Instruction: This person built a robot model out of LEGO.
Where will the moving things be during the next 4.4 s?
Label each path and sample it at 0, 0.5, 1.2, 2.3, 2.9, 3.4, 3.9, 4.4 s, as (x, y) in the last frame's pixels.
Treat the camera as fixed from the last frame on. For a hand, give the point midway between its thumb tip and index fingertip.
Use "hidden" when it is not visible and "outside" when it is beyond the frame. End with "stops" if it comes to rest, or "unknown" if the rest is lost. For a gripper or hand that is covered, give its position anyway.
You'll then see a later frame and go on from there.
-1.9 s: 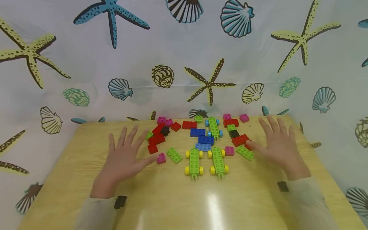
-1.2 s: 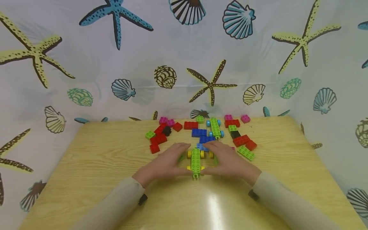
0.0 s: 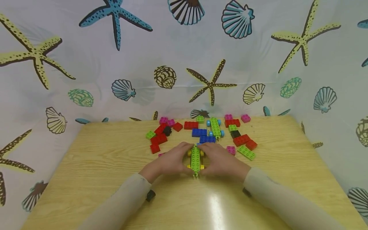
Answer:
green LEGO car base with yellow wheels: (195, 160) (195, 161) (196, 187) stops
left hand: (185, 154) (183, 155) (184, 177) (182, 177) unknown
right hand: (186, 154) (186, 156) (187, 178) (187, 176) unknown

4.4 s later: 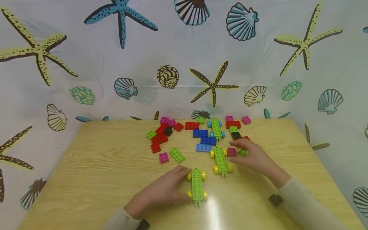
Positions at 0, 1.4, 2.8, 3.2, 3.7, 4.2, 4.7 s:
pink square LEGO brick: (232, 151) (231, 148) (201, 170) (197, 174) stops
right hand: (215, 147) (217, 144) (192, 164) (187, 168) (186, 170) (182, 168) (182, 169)

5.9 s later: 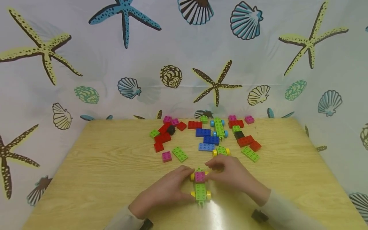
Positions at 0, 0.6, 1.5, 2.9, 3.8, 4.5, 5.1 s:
green rectangular LEGO plate: (250, 153) (250, 153) (247, 153) (245, 156) (244, 153) (216, 162) (201, 175)
right hand: (194, 164) (228, 149) (234, 151) (228, 152) (226, 149) (202, 156) (188, 169)

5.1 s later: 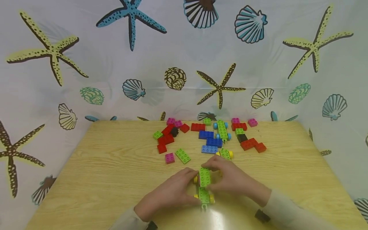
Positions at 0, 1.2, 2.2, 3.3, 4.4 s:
left hand: (190, 179) (191, 179) (191, 178) (191, 171) (191, 171)
right hand: (191, 170) (190, 172) (190, 170) (214, 158) (246, 140)

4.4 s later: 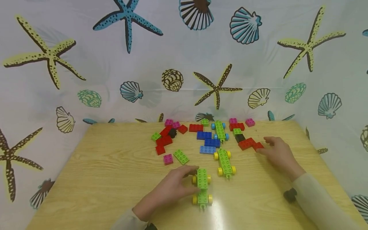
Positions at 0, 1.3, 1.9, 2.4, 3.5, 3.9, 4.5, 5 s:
red square LEGO brick: (258, 146) (261, 142) (243, 142) (226, 152) (201, 169) stops
right hand: (244, 140) (243, 141) (227, 141) (212, 149) (191, 165) stops

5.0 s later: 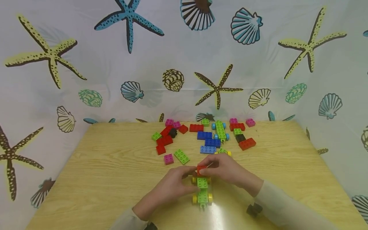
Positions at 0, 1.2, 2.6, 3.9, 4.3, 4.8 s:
green LEGO car base with yellow wheels: (202, 190) (202, 191) (192, 188) (151, 176) stops
green rectangular LEGO plate: (202, 179) (202, 179) (192, 176) (151, 165) stops
red square LEGO brick: (202, 171) (202, 171) (193, 168) (152, 158) stops
left hand: (190, 172) (191, 169) (183, 167) (145, 158) unknown
right hand: (188, 164) (191, 170) (180, 168) (146, 159) (145, 155) (159, 150)

